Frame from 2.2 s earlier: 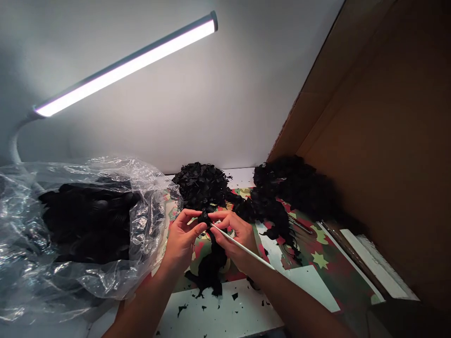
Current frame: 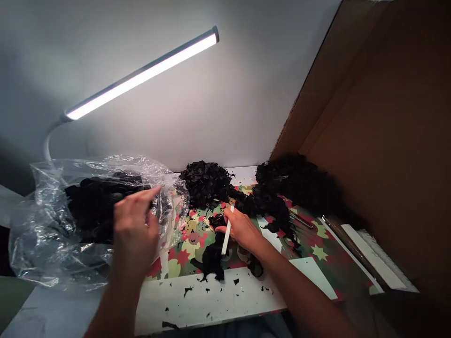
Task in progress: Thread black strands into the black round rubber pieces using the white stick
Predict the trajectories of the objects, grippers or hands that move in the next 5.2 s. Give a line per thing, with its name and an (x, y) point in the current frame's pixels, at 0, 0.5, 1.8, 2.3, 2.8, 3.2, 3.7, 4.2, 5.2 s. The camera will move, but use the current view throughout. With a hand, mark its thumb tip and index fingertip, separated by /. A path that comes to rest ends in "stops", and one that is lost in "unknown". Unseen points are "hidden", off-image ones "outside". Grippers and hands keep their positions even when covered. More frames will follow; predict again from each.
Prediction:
white stick: (228, 231) (228, 226) (236, 233) (240, 233) (239, 234) (239, 218) (217, 232) (211, 242) (244, 210)
black round rubber piece: (212, 258) (216, 232) (210, 214) (210, 218) (207, 218) (210, 218) (211, 217) (209, 221) (213, 212)
left hand: (156, 211)/(161, 189) (217, 227)/(219, 214) (210, 217)/(207, 212) (208, 219)/(211, 211) (214, 219)/(212, 213) (212, 220)/(211, 209) (211, 218)/(214, 206) (211, 224)/(217, 219) (215, 215)/(213, 203)
right hand: (218, 228)/(226, 224) (226, 222)/(227, 220) (223, 210)/(217, 207) (218, 220)/(216, 221) (216, 222)/(214, 227) (229, 213)/(230, 219) (216, 218)/(215, 213) (219, 221)/(217, 229) (220, 207)/(224, 220)

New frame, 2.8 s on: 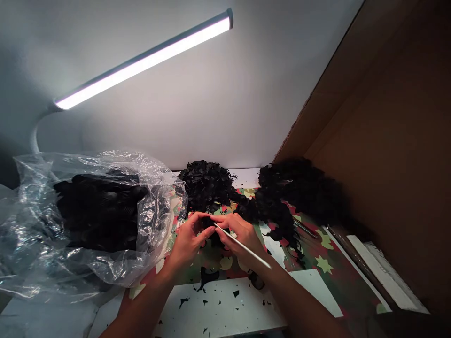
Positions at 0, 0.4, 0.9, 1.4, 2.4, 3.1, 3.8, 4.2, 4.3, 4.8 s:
white stick: (242, 245) (241, 224) (218, 240) (210, 249) (248, 219) (224, 246) (212, 245) (224, 260) (215, 268) (214, 246)
black round rubber piece: (207, 224) (211, 224) (212, 223) (209, 228) (215, 219) (207, 220) (213, 227) (211, 228) (210, 230) (201, 219)
left hand: (214, 226)/(212, 219) (213, 228)/(212, 215) (212, 224)/(215, 211) (211, 231)/(218, 226) (216, 223)/(215, 208) (212, 217)/(208, 204) (213, 232)/(222, 220) (216, 229)/(220, 225) (215, 226)/(217, 225) (203, 216)/(200, 206)
right hand: (217, 230)/(215, 235) (230, 218)/(231, 225) (217, 224)/(216, 219) (220, 227)/(218, 235) (223, 214)/(226, 227) (218, 222)/(222, 236) (218, 224)/(217, 226) (219, 227)/(224, 239) (218, 229)/(222, 244) (217, 227)/(212, 225)

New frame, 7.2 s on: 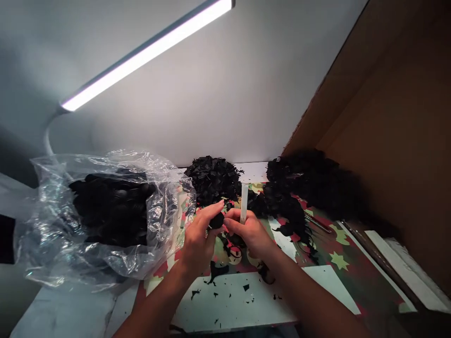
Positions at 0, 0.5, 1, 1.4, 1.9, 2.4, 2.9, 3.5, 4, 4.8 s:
white stick: (244, 203) (268, 204) (269, 209) (245, 221) (263, 217) (263, 233) (271, 241) (252, 248) (247, 253) (250, 258)
black round rubber piece: (216, 221) (210, 227) (135, 229) (77, 232) stops
black round rubber piece: hidden hidden (244, 234) (238, 238) (215, 211) (216, 217) (220, 224) (215, 226) stops
left hand: (222, 225)/(221, 204) (220, 233)/(200, 199) (111, 199)/(112, 186) (233, 243)/(236, 228) (223, 214)/(214, 202) (224, 220)/(218, 202) (226, 228)/(213, 194) (222, 232)/(214, 195) stops
right hand: (222, 219)/(225, 227) (260, 193)/(248, 217) (243, 207)/(241, 211) (234, 219)/(235, 223) (235, 211)/(236, 220) (232, 219)/(234, 225) (246, 215)/(228, 210) (224, 235)/(225, 238) (224, 227)/(221, 233) (224, 235)/(221, 238)

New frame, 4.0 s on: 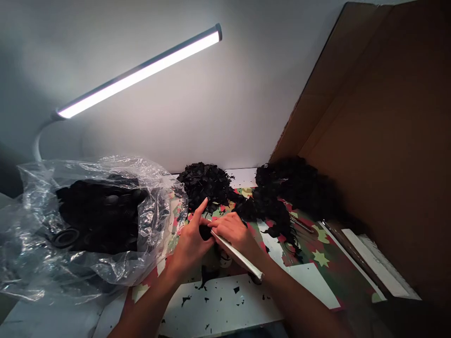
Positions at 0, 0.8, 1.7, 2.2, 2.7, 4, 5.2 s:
white stick: (237, 254) (240, 259) (239, 224) (217, 242) (213, 263) (222, 243) (243, 203)
black round rubber piece: (205, 231) (204, 230) (208, 231) (207, 227) (207, 227) (205, 223) (213, 217)
left hand: (213, 234)/(206, 199) (214, 233)/(204, 198) (215, 229)/(218, 219) (211, 230)/(216, 215) (212, 226)/(216, 222) (208, 219)/(203, 213) (217, 224)/(214, 210)
right hand: (215, 230)/(212, 236) (215, 237)/(212, 241) (230, 216)/(231, 223) (214, 228)/(217, 229) (217, 228)/(217, 237) (216, 218)/(210, 215) (221, 214)/(218, 221)

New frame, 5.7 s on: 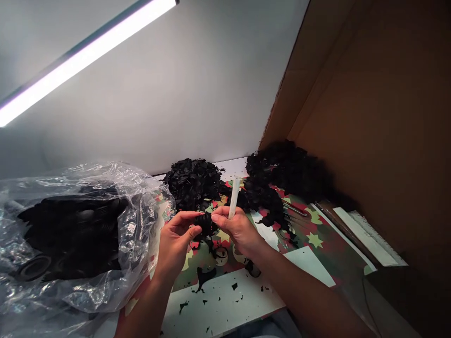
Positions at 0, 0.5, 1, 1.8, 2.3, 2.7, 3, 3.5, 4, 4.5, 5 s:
white stick: (234, 197) (201, 210) (217, 205) (200, 218) (189, 219) (192, 252) (210, 224) (228, 200) (244, 195) (256, 218) (226, 224)
black round rubber piece: (206, 223) (203, 237) (201, 245) (196, 224) (197, 226) (192, 226) (187, 212) (197, 220) (194, 224) (184, 223) (59, 221)
right hand: (211, 215)/(212, 223) (201, 224)/(204, 224) (202, 241)/(205, 237) (197, 226)/(201, 226) (204, 223)/(200, 225) (194, 247)/(204, 248) (206, 226)/(201, 227) (205, 216)/(206, 228) (224, 200)/(211, 220) (221, 204)/(212, 209) (214, 218)/(214, 217)

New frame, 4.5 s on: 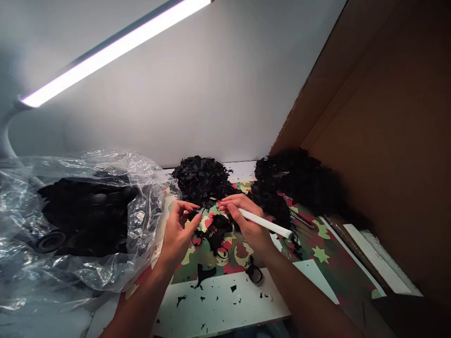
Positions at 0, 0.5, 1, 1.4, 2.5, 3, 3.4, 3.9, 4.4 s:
white stick: (264, 223) (229, 225) (235, 227) (252, 223) (236, 243) (234, 252) (243, 217) (251, 223) (242, 230)
black round rubber piece: (190, 217) (78, 198) hidden hidden hidden hidden hidden hidden hidden
black round rubber piece: (220, 225) (217, 228) (209, 221) (203, 221) (196, 218) (197, 220) (198, 217) (203, 214) (204, 218)
left hand: (200, 213)/(195, 209) (98, 195)/(93, 186) (216, 222)/(215, 206) (208, 214)/(206, 208) (203, 220)/(202, 212) (207, 221)/(204, 213) (200, 222)/(196, 208) (201, 214)/(201, 210) (207, 223)/(204, 206)
right hand: (230, 204)/(220, 208) (218, 217)/(218, 216) (218, 214)/(215, 214) (231, 206)/(218, 204) (214, 228)/(214, 230) (213, 229)/(209, 234) (226, 208)/(227, 214) (222, 212)/(224, 221) (226, 210)/(215, 205)

